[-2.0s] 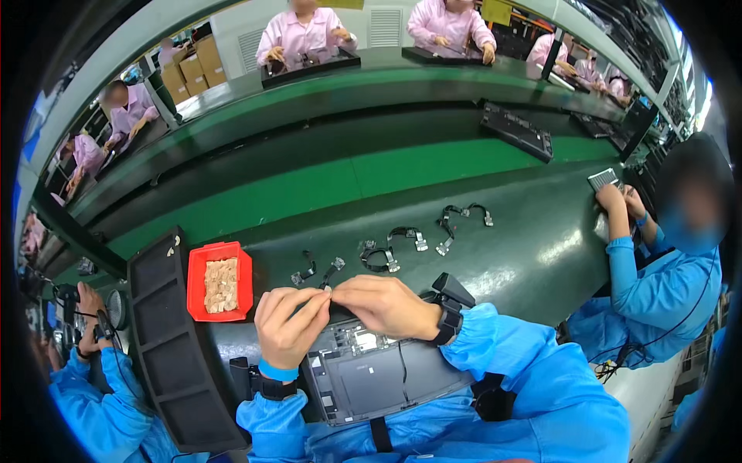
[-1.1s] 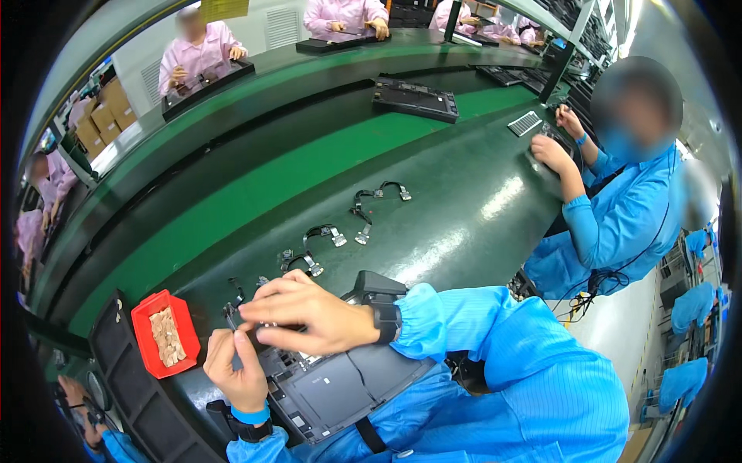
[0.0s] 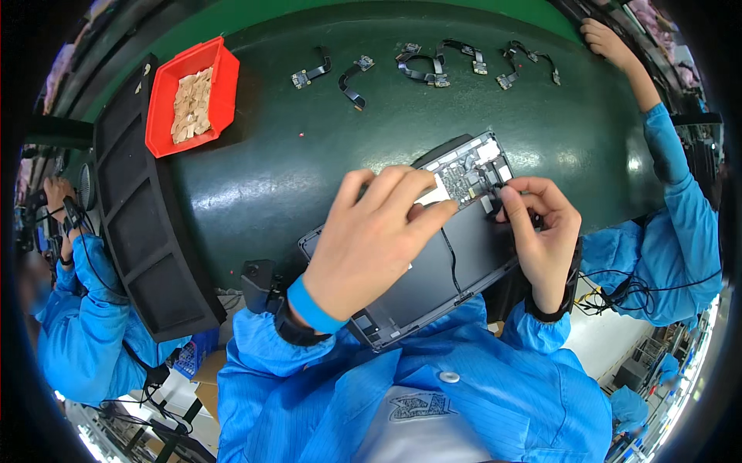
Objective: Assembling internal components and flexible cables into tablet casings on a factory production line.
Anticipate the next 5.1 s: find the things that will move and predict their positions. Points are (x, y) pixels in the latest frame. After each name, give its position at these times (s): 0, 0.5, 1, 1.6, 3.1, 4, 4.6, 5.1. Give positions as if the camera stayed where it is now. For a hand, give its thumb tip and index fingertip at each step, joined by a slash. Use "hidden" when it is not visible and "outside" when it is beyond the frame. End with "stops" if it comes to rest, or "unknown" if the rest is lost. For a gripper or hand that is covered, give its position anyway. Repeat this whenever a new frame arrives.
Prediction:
grey open tablet casing: (415, 245) (420, 240) (420, 240) (420, 240) (420, 240) (411, 221) (438, 223) outside
black flex cable: (496, 197) (474, 184) (469, 188) (468, 189) hidden hidden hidden hidden
left hand: (411, 226)/(449, 205) (431, 206)/(459, 191) (429, 209)/(456, 194) (428, 209)/(457, 193) (488, 217)/(495, 205) (458, 280)/(476, 209) (503, 288)/(525, 223) (220, 273)/(183, 268)
right hand: (505, 192)/(507, 180) (479, 182)/(480, 182) (477, 187)/(479, 186) (475, 190)/(477, 191) (549, 184)/(548, 165) (482, 196)/(491, 186) (539, 210)/(535, 173) outside

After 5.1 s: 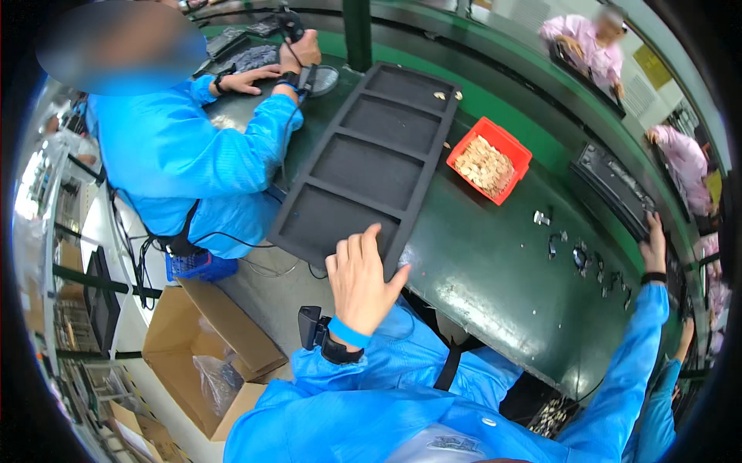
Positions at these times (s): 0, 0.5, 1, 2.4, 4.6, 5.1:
grey open tablet casing: (614, 191) (560, 115) stops
empty black foam tray: (369, 162) (379, 153) (602, 325) (380, 421) hidden hidden
black foam tray full of flex cables: (530, 442) (530, 442) (530, 442) (530, 442) outside (573, 232)
left hand: (403, 263)/(385, 232) (393, 273)/(382, 248) (484, 440)/(523, 415) (533, 337)/(569, 356) (530, 392)/(553, 367) (526, 345)/(517, 247)
right hand: (650, 214)/(649, 208) (615, 182)/(599, 171) (572, 419)/(591, 379) (382, 409)/(380, 396) outside/(517, 458) (527, 383)/(531, 355)

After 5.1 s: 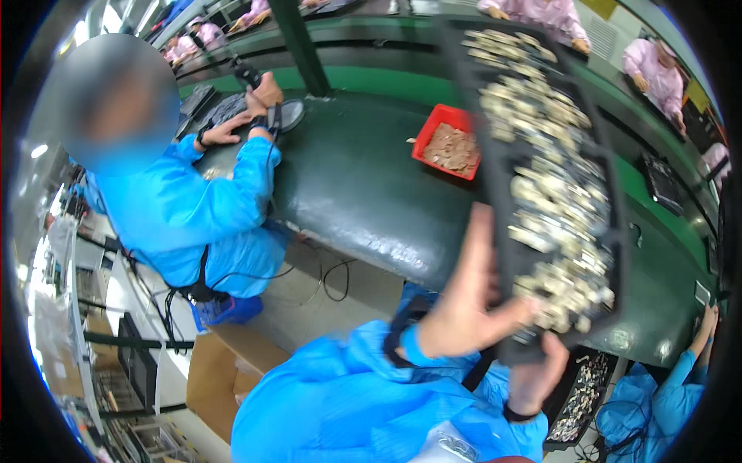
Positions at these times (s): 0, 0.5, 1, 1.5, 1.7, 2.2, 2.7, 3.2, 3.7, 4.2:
black foam tray full of flex cables: (545, 179) (359, 173) (364, 171) (352, 184) (352, 183) (356, 165) (385, 152) (371, 174) (364, 186) (411, 158)
grey open tablet casing: (663, 183) (663, 183) (663, 183) (663, 183) (663, 183) (641, 173) (643, 161) (610, 278) (541, 280) (545, 283)
left hand: (523, 305)/(482, 211) (292, 249)/(284, 196) (291, 247)/(288, 203) (282, 245)/(289, 201) (277, 239)/(282, 199) (287, 257)/(269, 229) (325, 266)/(309, 229) (359, 292)/(364, 247) (373, 279)/(382, 240) (384, 117)/(379, 98)
right hand: (549, 346)/(546, 316) (473, 360)/(469, 335) (491, 167)/(499, 185) (504, 137)/(512, 163) (582, 152)/(584, 176) (667, 190)/(670, 209) (674, 175)/(671, 172) (663, 316)/(661, 300) (591, 321)/(594, 306) (594, 320)/(596, 310)

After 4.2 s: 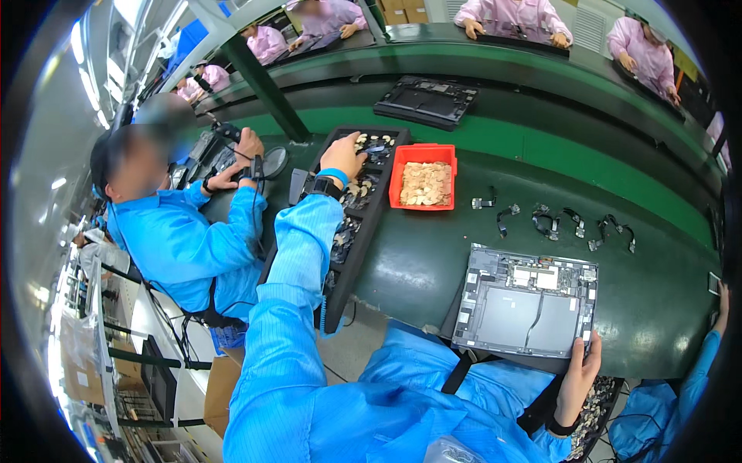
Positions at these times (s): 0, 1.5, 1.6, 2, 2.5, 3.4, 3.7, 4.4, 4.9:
black flex cable: hidden (486, 201) (484, 201) (484, 206) (489, 218) (487, 202) (494, 200) (500, 198) (486, 202)
left hand: (363, 155)/(358, 137) (482, 189)/(486, 183) (476, 191)/(481, 186) (474, 202)/(482, 192) (478, 223)/(486, 212) (429, 157)/(427, 142) (480, 193)/(486, 182) (490, 200)/(491, 189) (473, 200)/(471, 195)
right hand: (580, 341)/(585, 329) (494, 209)/(489, 203) (489, 207)/(485, 203) (490, 214)/(480, 206) (489, 230)/(482, 220) (495, 221)/(488, 213) (496, 218)/(488, 209) (504, 209)/(492, 193) (496, 218)/(485, 200)

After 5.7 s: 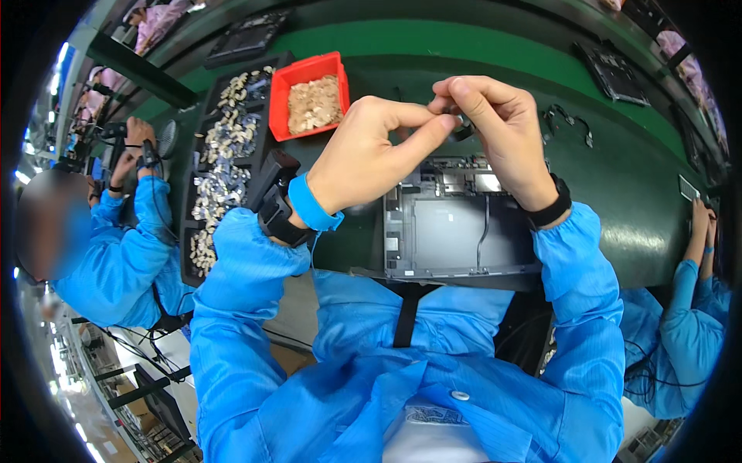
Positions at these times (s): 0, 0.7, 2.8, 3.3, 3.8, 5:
grey open tablet casing: (461, 220) (470, 223) (459, 254) stops
black flex cable: (460, 125) (559, 203) (515, 215) (515, 214) (520, 212) (515, 219)
left hand: (443, 128)/(447, 127) (454, 211)/(482, 165) (474, 229)/(494, 208) (472, 229)/(493, 210) (476, 227)/(502, 207) (473, 227)/(494, 210)
right hand: (458, 89)/(435, 88) (559, 194)/(555, 176) (522, 205)/(522, 208) stops

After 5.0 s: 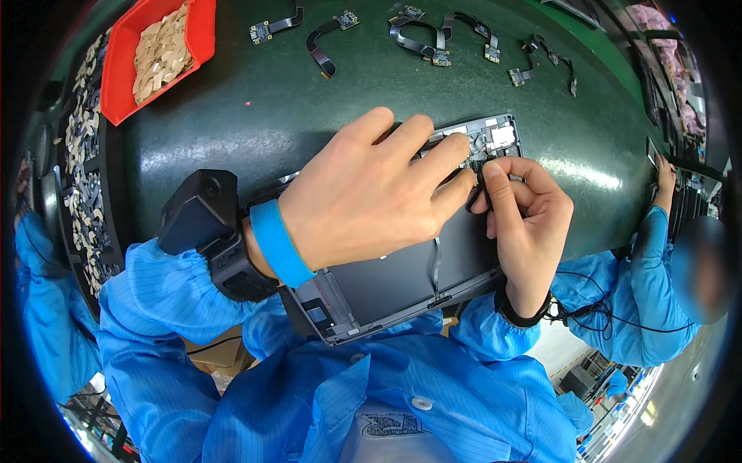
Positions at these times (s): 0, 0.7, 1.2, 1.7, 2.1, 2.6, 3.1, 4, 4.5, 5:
grey open tablet casing: (398, 234) (398, 234) (398, 234) (406, 229) (415, 231) (427, 228) (426, 225) (426, 225) (426, 225) (410, 210)
black flex cable: (479, 183) (477, 183) (478, 177) (491, 179) (509, 184) (513, 188) hidden hidden hidden hidden
left hand: (415, 192)/(450, 171) (413, 193)/(447, 172) (423, 189)/(453, 166) (429, 191)/(465, 163) (501, 197)/(515, 168) (508, 202)/(513, 181) (486, 202)/(497, 193) (496, 199)/(508, 187) (491, 241)/(507, 190) (472, 279)/(499, 207)
right hand: (489, 169)/(486, 168) (488, 169)/(486, 170) (488, 161)/(485, 165) (498, 206)/(517, 170) (525, 187)/(529, 178) (520, 195)/(528, 184) (540, 178)/(547, 164) (531, 179)/(531, 166) (522, 188)/(515, 179) (507, 189)/(510, 190)

